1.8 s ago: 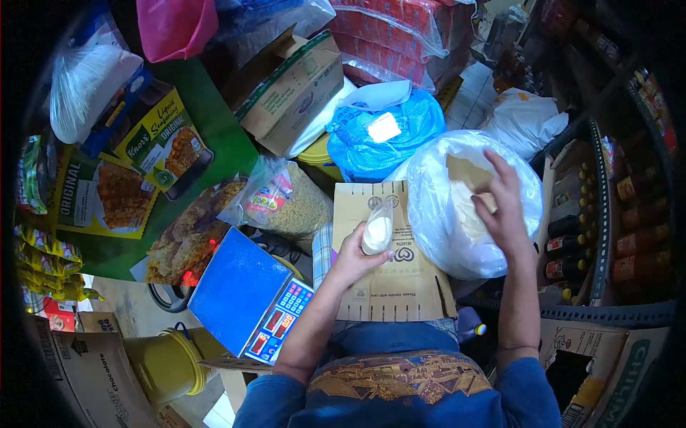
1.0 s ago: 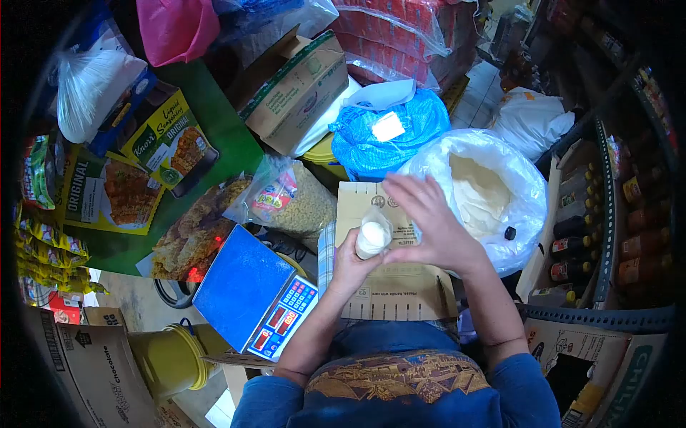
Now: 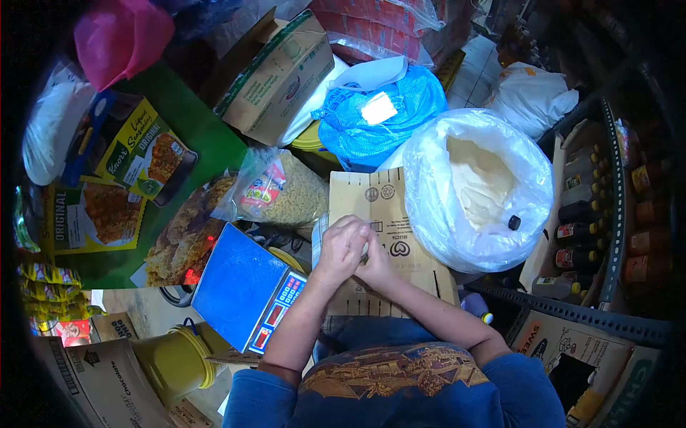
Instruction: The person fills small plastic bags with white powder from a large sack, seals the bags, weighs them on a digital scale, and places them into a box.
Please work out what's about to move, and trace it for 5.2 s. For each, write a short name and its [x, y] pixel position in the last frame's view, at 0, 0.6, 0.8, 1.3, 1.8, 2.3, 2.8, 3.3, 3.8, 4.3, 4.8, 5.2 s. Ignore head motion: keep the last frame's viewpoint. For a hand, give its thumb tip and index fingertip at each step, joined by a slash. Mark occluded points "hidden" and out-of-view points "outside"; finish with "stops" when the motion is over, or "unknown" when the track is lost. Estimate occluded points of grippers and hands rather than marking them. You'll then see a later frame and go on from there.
small plastic bag of white powder: [364, 251] [365, 259] [361, 245] [346, 271] [337, 245] [328, 264] [338, 267] [346, 261] [360, 254] [346, 257] [343, 260] [351, 261]
left hand: [364, 228]/[365, 235] [373, 236]/[371, 236] [366, 217]/[363, 227] [361, 268]/[361, 240] [357, 272]/[341, 234] [343, 284]/[331, 241] [336, 292]/[318, 229] [350, 255]/[362, 249] [361, 244]/[360, 245] [356, 267]/[353, 232] [351, 259]/[353, 238] [355, 252]/[364, 254]
right hand: [342, 262]/[357, 225] [348, 257]/[358, 234] [343, 260]/[356, 223] [345, 258]/[344, 254] [336, 225]/[332, 220] [316, 259]/[316, 257] [338, 264]/[334, 258] [358, 229]/[358, 220] [363, 242]/[362, 234] [346, 250]/[339, 244] [336, 257]/[333, 252] [354, 225]/[350, 226]

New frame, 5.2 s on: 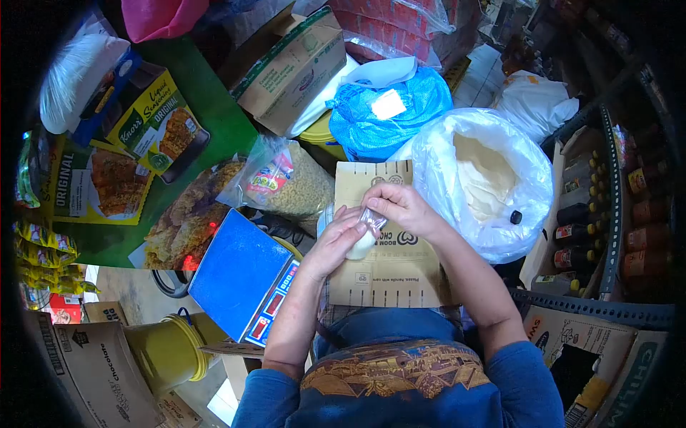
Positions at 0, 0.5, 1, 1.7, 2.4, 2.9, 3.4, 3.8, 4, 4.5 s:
small plastic bag of white powder: [362, 241] [369, 239] [361, 243] [358, 247] [354, 238] [361, 243] [365, 249] [337, 230] [341, 220] [349, 211]
left hand: [367, 232]/[374, 235] [373, 233]/[379, 226] [364, 243]/[368, 236] [361, 222]/[368, 218] [352, 227]/[365, 228] [361, 229]/[368, 230] [362, 229]/[373, 238] [280, 183]/[296, 197] [281, 170]/[296, 183] [292, 157]/[309, 170]
right hand: [367, 205]/[362, 207] [375, 190]/[371, 192] [352, 227]/[349, 225] [355, 211]/[361, 201] [362, 201]/[362, 205] [358, 210]/[356, 213] [367, 195]/[363, 199] [506, 169]/[494, 169] [496, 188]/[528, 148] [388, 234]/[375, 218]

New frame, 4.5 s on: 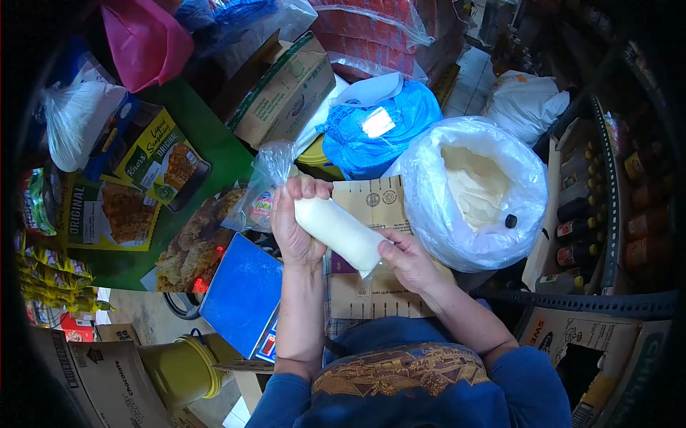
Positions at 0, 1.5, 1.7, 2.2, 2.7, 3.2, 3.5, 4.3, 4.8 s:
small plastic bag of white powder: [337, 231] [355, 259] [355, 260] [354, 249] [362, 243] [364, 250] [365, 240] [342, 239] [346, 239]
left hand: [279, 188]/[295, 197] [355, 249]/[363, 243] [356, 250]/[363, 238] [358, 236]/[364, 236] [361, 239]/[369, 242] [368, 238]/[375, 235] [363, 234]/[373, 228] [287, 217]/[299, 223] [294, 215]/[302, 213]
right hand: [376, 249]/[365, 235] [349, 240]/[347, 236] [353, 240]/[352, 237] [358, 212]/[360, 207] [362, 211]/[360, 210] [349, 222]/[348, 219] [369, 201]/[368, 199] [390, 228]/[352, 239] [378, 268]/[382, 229]

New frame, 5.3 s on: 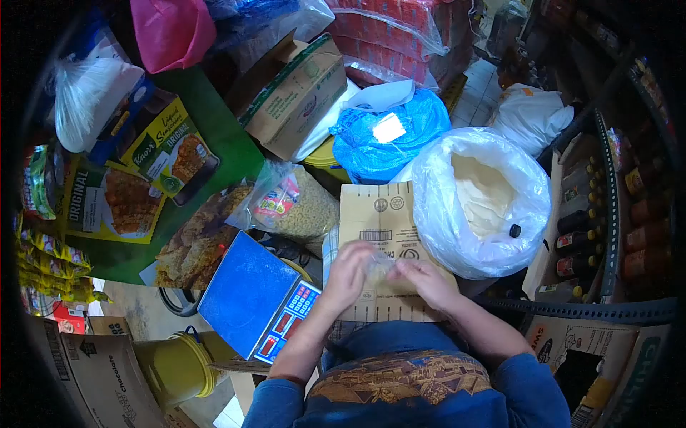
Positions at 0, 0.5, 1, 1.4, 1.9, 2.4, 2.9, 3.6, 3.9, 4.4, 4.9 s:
small plastic bag of white powder: [378, 273] [386, 279] [384, 232] [535, 267] [372, 252] [356, 250] [353, 252] [364, 258] [360, 255] [360, 259] [341, 289]
left hand: [369, 260]/[368, 258] [377, 276]/[380, 275] [369, 230]/[373, 221] [471, 273]/[492, 258] [369, 254]/[368, 245] [350, 246]/[351, 237] [347, 252]/[346, 254] [357, 246]/[363, 247] [356, 243]/[357, 244] [365, 256]/[362, 252] [366, 303]/[348, 266]
right hand: [396, 265]/[387, 267] [394, 279]/[397, 277] [406, 246]/[404, 241] [439, 267]/[442, 237] [379, 247]/[381, 245] [362, 252]/[362, 244] [360, 252]/[364, 249] [372, 251]/[370, 244] [367, 248]/[368, 243] [369, 244]/[369, 238] [345, 287]/[340, 278]

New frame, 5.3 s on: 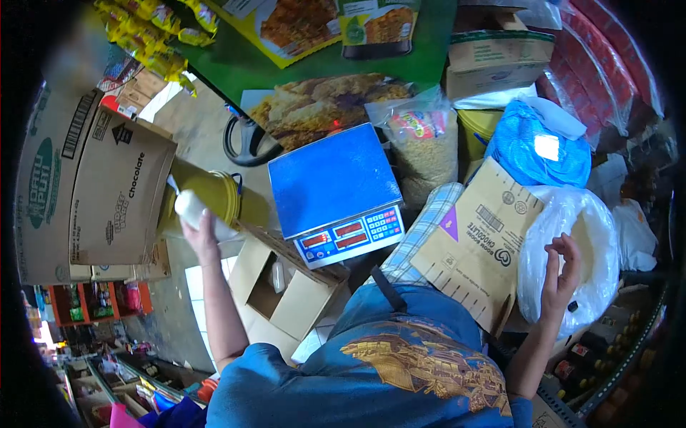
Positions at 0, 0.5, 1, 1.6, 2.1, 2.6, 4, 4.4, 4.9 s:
small plastic bag of white powder: [202, 216] [277, 278] hidden hidden hidden hidden hidden hidden hidden
empty clear plastic bag: hidden hidden hidden hidden hidden hidden [588, 134] [590, 188] [584, 229]
left hand: [204, 210]/[193, 203] [280, 287]/[269, 281] [357, 264]/[356, 249] [283, 285]/[275, 281] [482, 249]/[483, 242] [610, 233]/[607, 253] [487, 180]/[501, 185] [555, 209]/[555, 179] [560, 224]/[561, 215]
right hand: [552, 253]/[560, 237] [539, 258]/[541, 249] [597, 26]/[580, 21] unknown

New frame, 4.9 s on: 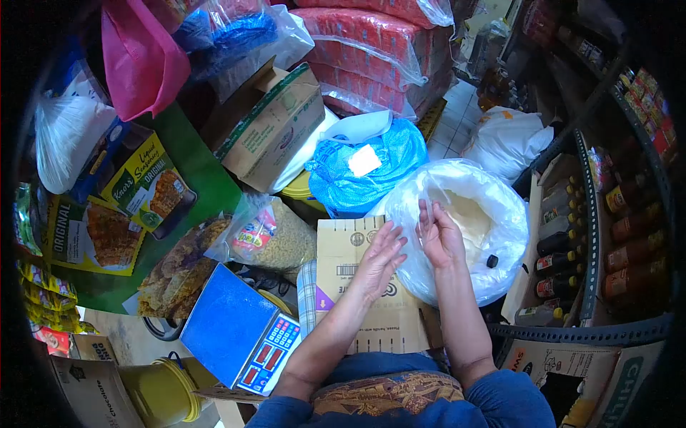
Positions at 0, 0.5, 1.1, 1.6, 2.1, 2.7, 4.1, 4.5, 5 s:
empty clear plastic bag: [431, 212] [437, 207] [360, 241] [360, 247] [368, 254] [354, 273] [329, 259] [407, 230] [457, 230]
plastic scoop with black cap: [490, 259] [490, 259] [490, 259] [490, 259] [490, 259] [490, 259] [445, 225] [438, 219] [486, 214]
left hand: [395, 239]/[396, 226] [396, 246]/[397, 239] [327, 244]/[332, 246] [376, 275]/[370, 274] [376, 276]/[370, 280] [355, 284]/[363, 276] [327, 278]/[333, 267] [395, 251]/[407, 240] [442, 214]/[451, 207]
right hand: [438, 206]/[436, 201] [456, 212]/[454, 208] [418, 235]/[428, 213] [379, 275]/[380, 267] [380, 275]/[386, 273] [431, 260]/[433, 246] [448, 237]/[459, 230] [441, 227]/[450, 216] [495, 232]/[504, 209]

